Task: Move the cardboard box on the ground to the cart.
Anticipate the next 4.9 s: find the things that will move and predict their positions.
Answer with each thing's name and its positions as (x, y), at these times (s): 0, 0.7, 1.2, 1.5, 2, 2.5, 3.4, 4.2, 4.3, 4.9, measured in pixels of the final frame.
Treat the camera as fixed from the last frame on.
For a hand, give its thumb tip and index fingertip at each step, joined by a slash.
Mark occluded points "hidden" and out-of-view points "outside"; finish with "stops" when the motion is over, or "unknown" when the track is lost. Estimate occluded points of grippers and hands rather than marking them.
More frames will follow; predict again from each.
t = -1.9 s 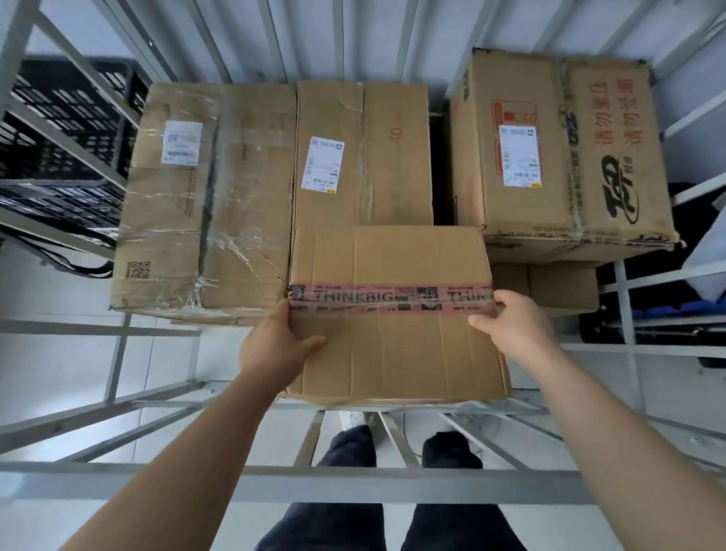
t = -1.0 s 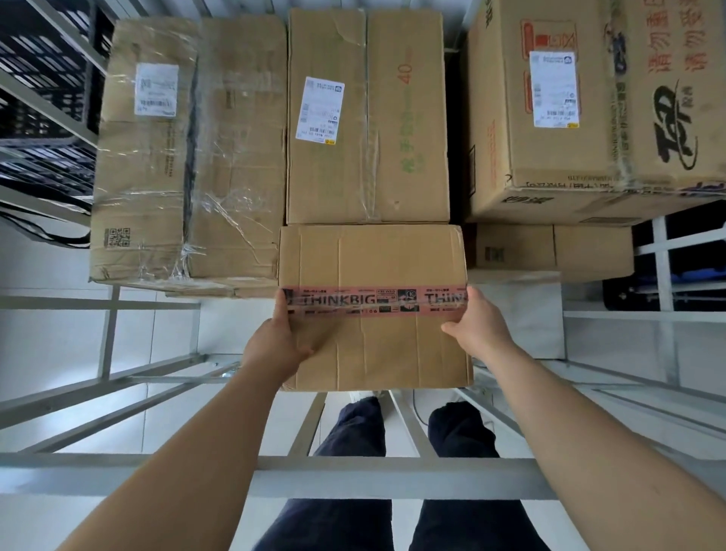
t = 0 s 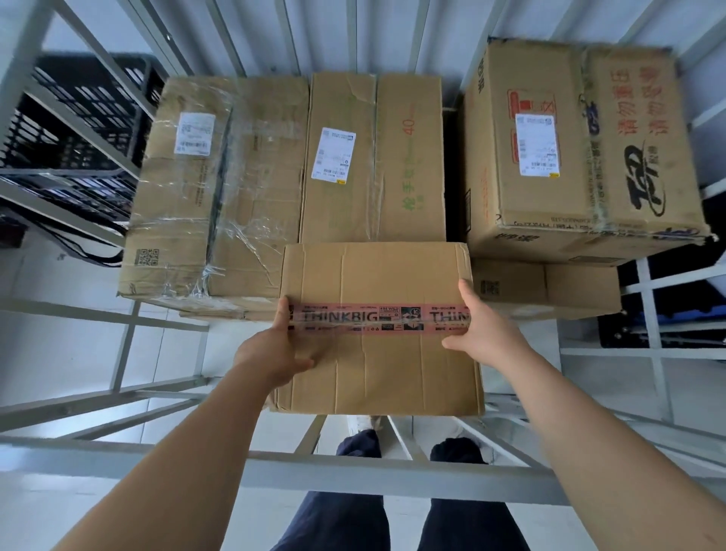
cardboard box with pink THINKBIG tape: (378, 326) (385, 311) (229, 189) (157, 161) (138, 104) (145, 72) (197, 147) stops
low plain brown cardboard box: hidden hidden (378, 305) (378, 305) (378, 305) (378, 305) (378, 305) (378, 305) (376, 306) (378, 290)
left hand: (313, 358)/(282, 290) (302, 333)/(249, 254) (121, 196)/(36, 131) (84, 176)/(14, 113) (90, 131)/(28, 67) (101, 100)/(41, 42) (309, 275)/(301, 256) (357, 317)/(337, 316) (361, 316)/(339, 316) (361, 304)/(342, 293)
right hand: (442, 341)/(462, 276) (480, 280)/(505, 221) (337, 137)/(366, 76) (249, 156)/(289, 94) (214, 128)/(255, 66) (215, 95)/(256, 41) (394, 274)/(410, 256) (415, 319)/(432, 319) (413, 320)/(431, 321) (418, 311)/(419, 300)

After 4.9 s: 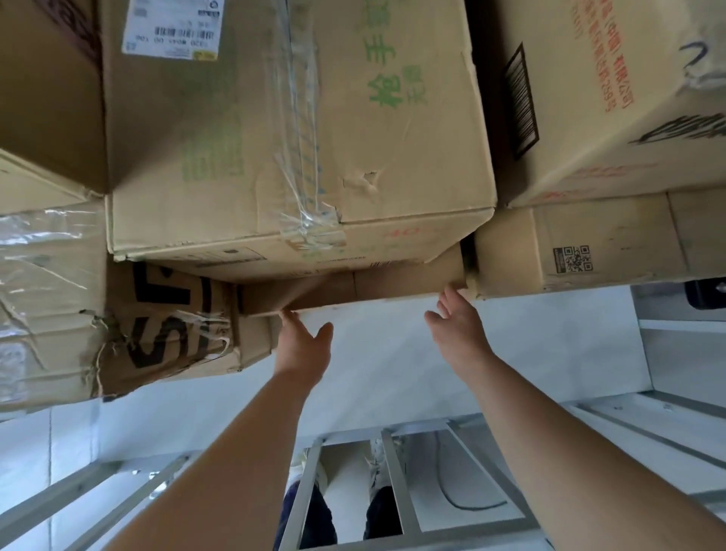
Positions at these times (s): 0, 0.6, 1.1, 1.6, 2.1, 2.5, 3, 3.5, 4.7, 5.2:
cardboard box with pink THINKBIG tape: (48, 102) (48, 102) (48, 102) hidden hidden hidden hidden (408, 405) (365, 409) (356, 406)
low plain brown cardboard box: (354, 286) (317, 304) stops
left hand: (327, 322)/(291, 306) (293, 348)/(259, 294) unknown
right hand: (428, 315)/(426, 294) (419, 315)/(419, 264) unknown

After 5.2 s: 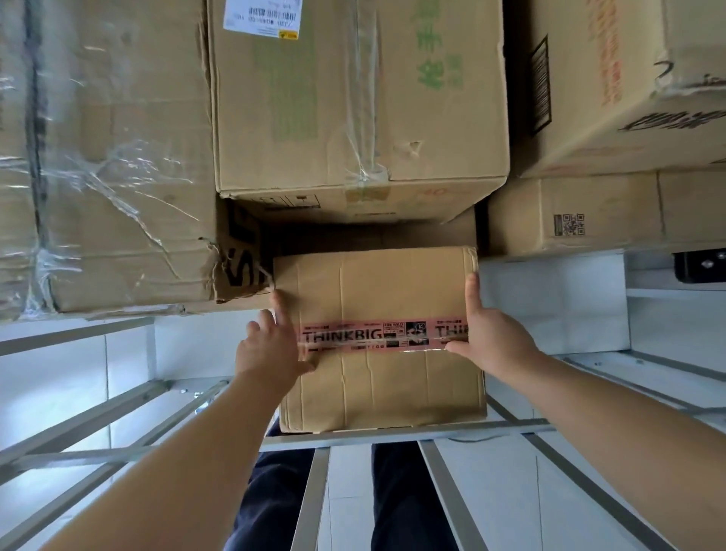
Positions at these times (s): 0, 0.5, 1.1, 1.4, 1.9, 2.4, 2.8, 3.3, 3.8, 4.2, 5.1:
cardboard box with pink THINKBIG tape: (380, 339) (365, 381) stops
left hand: (320, 357)/(272, 288) (304, 282)/(293, 252) unknown
right hand: (445, 342)/(474, 269) (452, 270)/(467, 209) unknown

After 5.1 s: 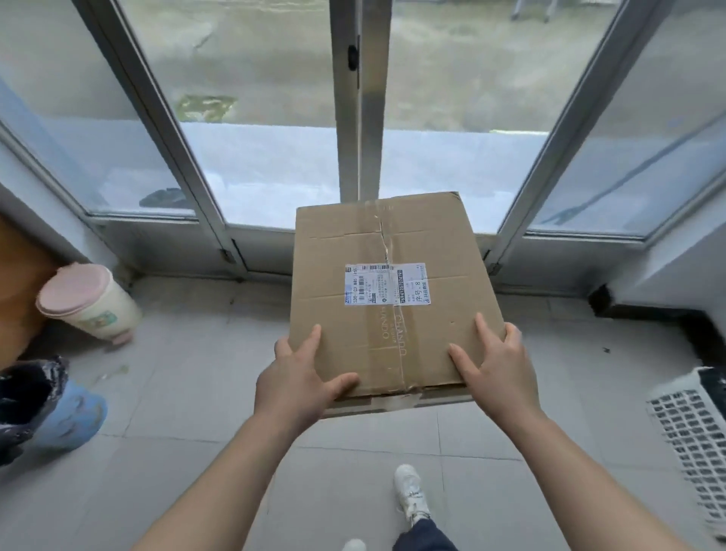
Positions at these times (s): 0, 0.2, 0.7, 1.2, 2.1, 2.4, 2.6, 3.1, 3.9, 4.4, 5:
CHANDO cardboard box with clear tape and white label: (388, 295) (480, 316) outside hidden hidden hidden hidden hidden outside outside outside
left hand: (358, 371)/(315, 321) (438, 402)/(396, 325) outside unknown
right hand: (452, 344)/(479, 313) (565, 398)/(610, 366) outside unknown

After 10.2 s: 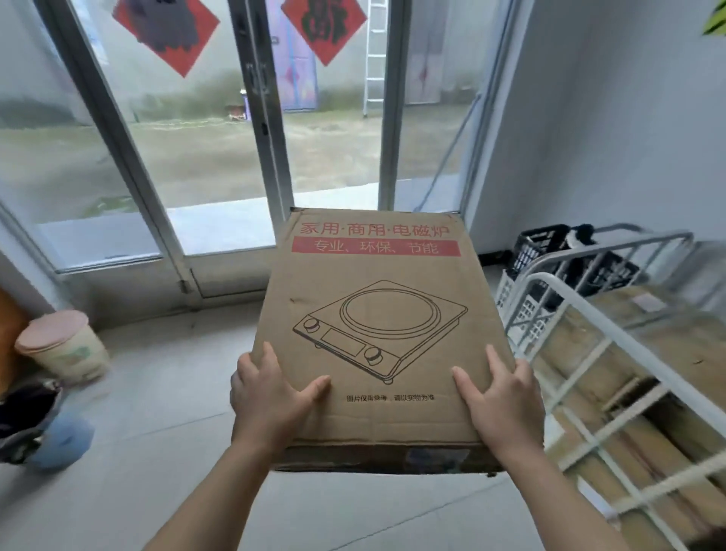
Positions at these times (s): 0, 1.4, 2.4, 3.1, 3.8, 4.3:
flat induction cooker box with red stripe: (380, 332) (677, 253) (688, 282) (682, 299) (673, 307) (673, 307)
left hand: (326, 375)/(268, 346) (639, 231)/(615, 215) (660, 253)/(641, 241) (647, 281)/(632, 263) (646, 276)/(646, 267) (646, 227)/(643, 226)
right hand: (457, 367)/(491, 344) outside outside (719, 317)/outside (716, 307)/outside (704, 244)/(720, 241)

